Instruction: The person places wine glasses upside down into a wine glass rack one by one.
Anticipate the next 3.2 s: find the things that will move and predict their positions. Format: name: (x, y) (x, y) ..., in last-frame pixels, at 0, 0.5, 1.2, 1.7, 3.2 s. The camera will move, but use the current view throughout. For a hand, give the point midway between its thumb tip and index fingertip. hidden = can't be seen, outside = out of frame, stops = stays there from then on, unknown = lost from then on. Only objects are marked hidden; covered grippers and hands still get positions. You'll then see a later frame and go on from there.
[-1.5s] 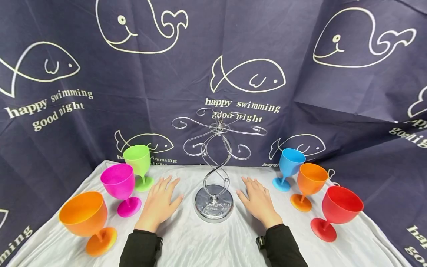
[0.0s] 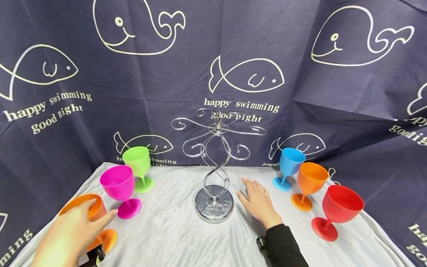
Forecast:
orange plastic wine glass: (90, 215) (92, 219) (112, 213) (141, 207) (182, 200)
left hand: (102, 208) (97, 220) (98, 209) (113, 212) (153, 205)

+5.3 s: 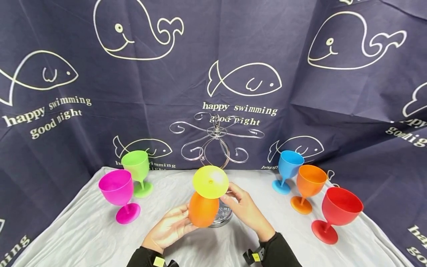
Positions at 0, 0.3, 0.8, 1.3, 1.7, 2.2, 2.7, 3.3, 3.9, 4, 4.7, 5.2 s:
orange plastic wine glass: (206, 202) (207, 202) (210, 204) (211, 203) (212, 204) (214, 206) (216, 208) (222, 206) (238, 196) (240, 193) (250, 167) (248, 147)
right hand: (217, 193) (210, 194) (209, 198) (212, 197) (211, 196) (211, 195) (211, 195) (217, 195) (233, 184) (235, 181) (248, 149) (248, 130)

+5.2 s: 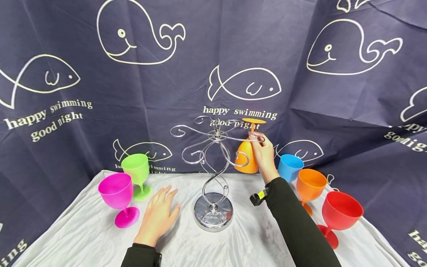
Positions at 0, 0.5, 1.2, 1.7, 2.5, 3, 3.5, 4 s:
orange plastic wine glass: (248, 151) (239, 145) (228, 148) (228, 149) (233, 148) stops
right hand: (248, 134) (236, 128) (223, 134) (225, 134) (231, 132) (228, 133) (228, 135) (233, 140)

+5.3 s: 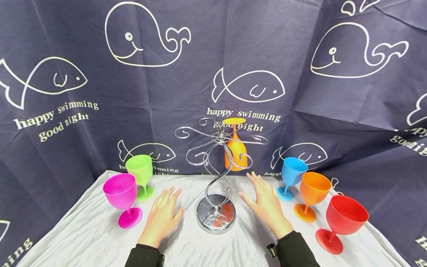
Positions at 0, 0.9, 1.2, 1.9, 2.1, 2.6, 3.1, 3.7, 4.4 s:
magenta plastic wine glass: (123, 197) (123, 197) (123, 197) (123, 197) (123, 197) (123, 197) (123, 197) (123, 197) (132, 189)
left hand: (178, 200) (179, 202) (181, 203) (180, 198) (176, 194) (153, 184) (137, 185) (131, 189) (129, 193)
right hand: (242, 185) (240, 200) stops

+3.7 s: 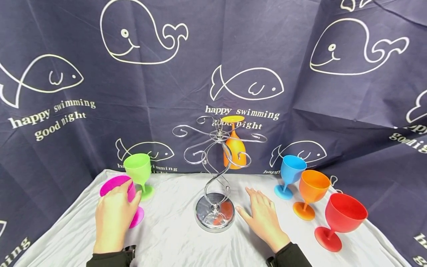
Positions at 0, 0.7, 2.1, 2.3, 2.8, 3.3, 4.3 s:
magenta plastic wine glass: (117, 189) (124, 191) (168, 203) (173, 202) (188, 206) (206, 207) (214, 207)
left hand: (129, 188) (126, 192) (146, 197) (148, 198) (162, 202) (178, 207) (195, 214)

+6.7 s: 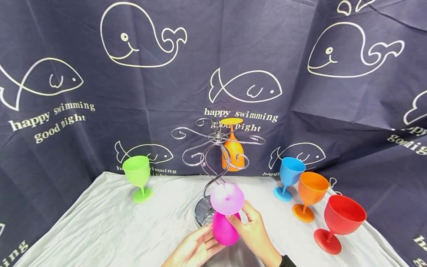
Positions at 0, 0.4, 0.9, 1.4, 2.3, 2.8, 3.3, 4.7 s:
magenta plastic wine glass: (226, 218) (226, 218) (227, 219) (228, 218) (229, 218) (235, 214) (248, 194) (247, 166)
left hand: (215, 227) (213, 223) (198, 206) (185, 196) (173, 202) (171, 203) stops
right hand: (225, 209) (226, 208) (226, 207) (227, 206) (228, 206) (233, 203) (247, 185) (248, 152)

